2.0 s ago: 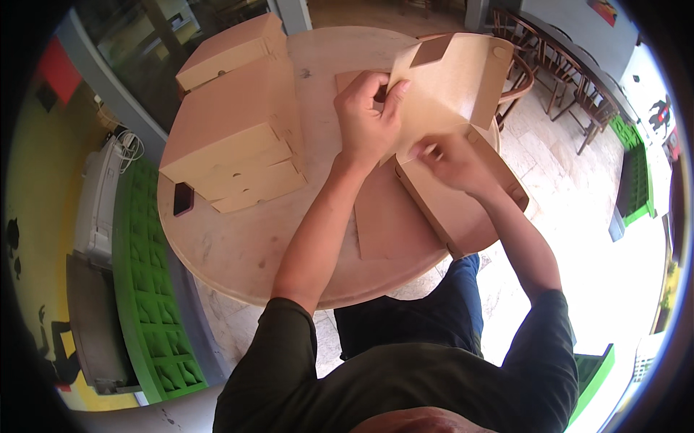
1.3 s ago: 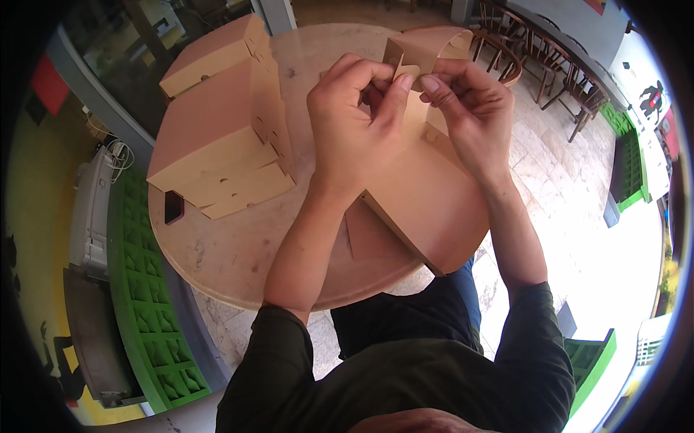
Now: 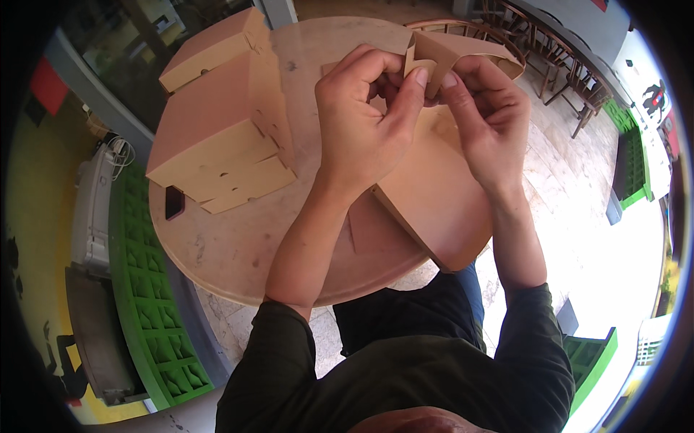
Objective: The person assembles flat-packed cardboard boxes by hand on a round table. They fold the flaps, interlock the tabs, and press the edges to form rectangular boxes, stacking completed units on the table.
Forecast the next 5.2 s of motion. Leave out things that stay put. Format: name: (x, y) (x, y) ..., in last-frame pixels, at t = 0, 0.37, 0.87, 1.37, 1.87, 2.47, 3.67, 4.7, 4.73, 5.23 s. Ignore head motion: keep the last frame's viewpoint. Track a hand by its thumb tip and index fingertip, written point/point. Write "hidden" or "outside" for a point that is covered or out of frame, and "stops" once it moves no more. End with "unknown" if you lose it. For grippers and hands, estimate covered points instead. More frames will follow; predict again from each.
brown cardboard box with lid: (434, 152) (438, 154) (429, 151) (421, 150) (448, 150) (447, 185) (439, 177) (161, 100) (159, 97) (190, 98)
left hand: (418, 73)/(410, 82) (427, 78)/(412, 88) (420, 74)/(383, 45) (354, 74)/(338, 36) (363, 103)/(385, 59) (390, 239)/(386, 206) (400, 208)/(378, 191) (86, 131)/(100, 121) (93, 127)/(105, 120) (143, 116)/(151, 121)
right hand: (441, 74)/(433, 69) (443, 78)/(436, 76) (409, 84)/(403, 81) (485, 55)/(486, 36) (521, 123)/(513, 89) (492, 233)/(503, 195) (474, 227)/(491, 202) (208, 42)/(232, 20) (206, 49)/(228, 31) (220, 76)/(249, 80)

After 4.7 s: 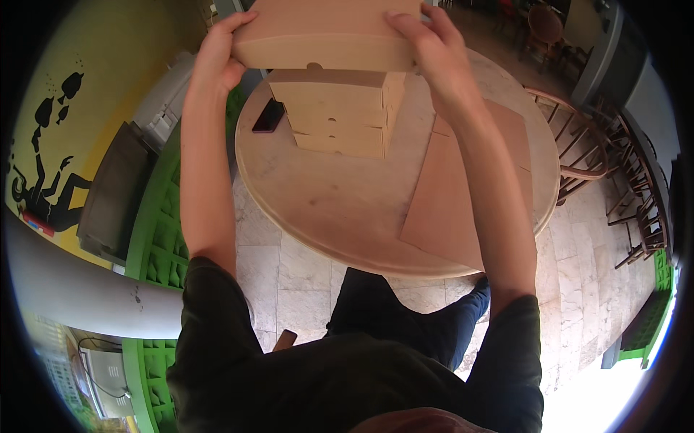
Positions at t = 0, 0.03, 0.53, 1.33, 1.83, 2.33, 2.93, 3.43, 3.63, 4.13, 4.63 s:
brown cardboard box with lid: (327, 30) (326, 27) (335, 45) (301, 46) stops
flat cardboard box blank: (461, 179) (461, 179) (461, 179) (475, 186) (491, 191) (484, 204) (477, 214) (477, 217) (476, 217) (479, 221) (479, 223)
left hand: (252, 13)/(262, 15) (256, 15)/(264, 17) (287, 35)/(289, 43) (311, 87)/(301, 67) (431, 235)/(436, 210) (424, 238)/(425, 222) (425, 242)/(428, 223) (428, 229)/(427, 219) (423, 228)/(417, 219) (428, 225)/(425, 219) (433, 228)/(428, 224)
right hand: (389, 14)/(404, 8) (383, 18)/(397, 14) (371, 42)/(388, 58) (479, 270)/(482, 235) (489, 250)/(485, 236) (486, 253)/(483, 243) (493, 256)/(487, 251) (494, 248)/(489, 245) (492, 252)/(490, 246) (492, 261)/(494, 248) (490, 264)/(489, 251)

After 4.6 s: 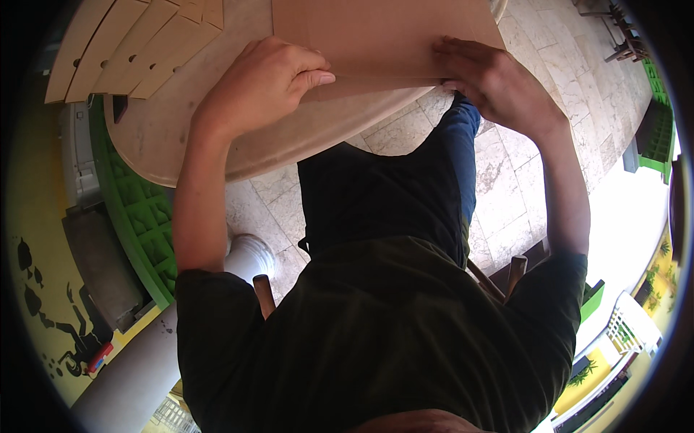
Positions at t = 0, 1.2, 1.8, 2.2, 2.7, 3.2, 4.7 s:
flat cardboard box blank: (380, 30) (382, 31) (382, 9) (382, 6) (379, 9) (377, 2) outside
left hand: (327, 74)/(322, 71) (325, 96)/(323, 67) (354, 82)/(358, 61) (351, 89)/(360, 71) (346, 78)/(358, 68) (359, 42)/(363, 27) (383, 101)/(347, 34)
right hand: (451, 83)/(440, 63) (463, 80)/(446, 67) (464, 76)/(443, 53) (454, 80)/(441, 58) (455, 72)/(445, 59) (429, 25)/(435, 11) outside

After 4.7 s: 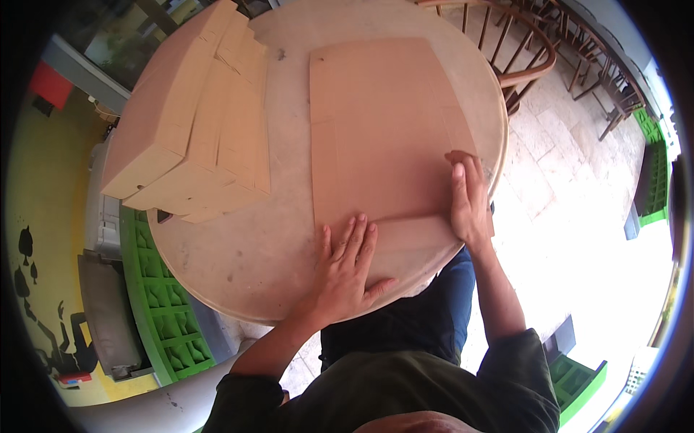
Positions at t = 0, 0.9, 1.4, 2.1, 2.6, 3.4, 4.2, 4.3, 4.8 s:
flat cardboard box blank: (388, 130) (388, 142) (399, 203) (382, 117) (392, 139) (387, 153) (383, 141) (385, 141) (396, 65)
left hand: (392, 282)/(369, 226) (369, 251)/(368, 249) (325, 253)/(317, 258) (315, 140)/(248, 120) (347, 147)/(324, 125) (376, 180)/(373, 153) (375, 194)/(385, 159) (372, 190)/(385, 162) (351, 103)/(345, 91)
right hand: (457, 164)/(450, 157) (437, 241)/(438, 238) (506, 272)/(550, 201) (501, 50)/(492, 50) (432, 85)/(438, 84) (379, 151)/(380, 135) (434, 146)/(434, 133) (457, 154)/(457, 143) (526, 172)/(527, 165)

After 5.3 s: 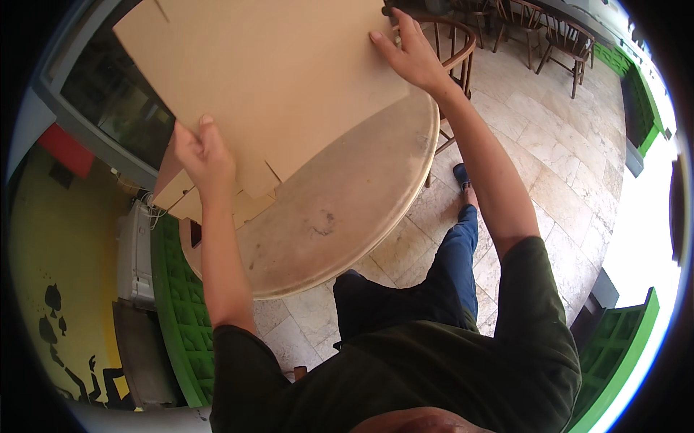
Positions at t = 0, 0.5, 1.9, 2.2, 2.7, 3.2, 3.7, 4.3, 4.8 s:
flat cardboard box blank: (282, 70) (303, 89) (355, 158) (359, 166) (360, 169) (358, 175) (356, 172) (353, 163) (356, 162)
left hand: (206, 115)/(204, 98) (232, 126)/(235, 118) (350, 220)/(354, 202) (346, 224)/(354, 208) (347, 232)/(349, 206) (346, 232)/(349, 205) (349, 228)/(351, 208) (341, 213)/(351, 202) (352, 197)/(351, 174)
right hand: (376, 35)/(392, 15) (380, 13)/(398, 2) (394, 204)/(387, 194) (410, 205)/(400, 197) (413, 207)/(415, 170) (425, 193)/(438, 172) (417, 194)/(431, 168) (397, 198)/(391, 193) (387, 188)/(387, 157)

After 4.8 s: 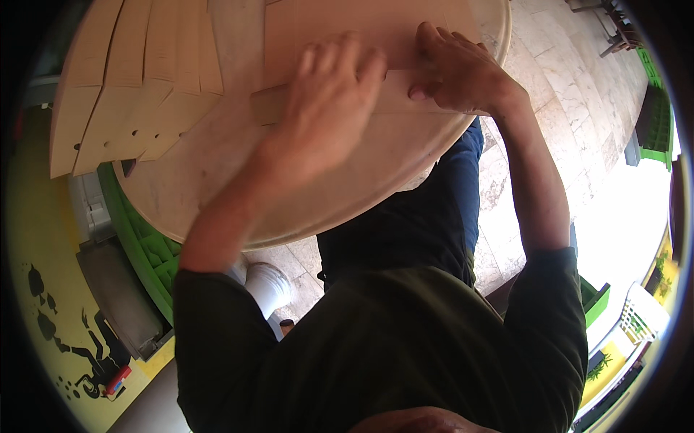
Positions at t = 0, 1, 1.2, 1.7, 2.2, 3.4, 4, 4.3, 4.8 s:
flat cardboard box blank: (374, 38) (365, 17) outside outside outside (370, 10) (373, 14) (364, 7) outside
left hand: (361, 97)/(363, 57) (401, 115)/(372, 51) (400, 107)/(375, 60) (364, 101)/(258, 60) (286, 50)/(271, 47) (350, 25)/outside (355, 26)/(352, 0) (357, 26)/(353, 1) (307, 8)/(242, 13)
right hand: (418, 90)/(425, 42) (381, 53)/(371, 28) (388, 66)/(382, 41) (496, 72)/(498, 59) unknown

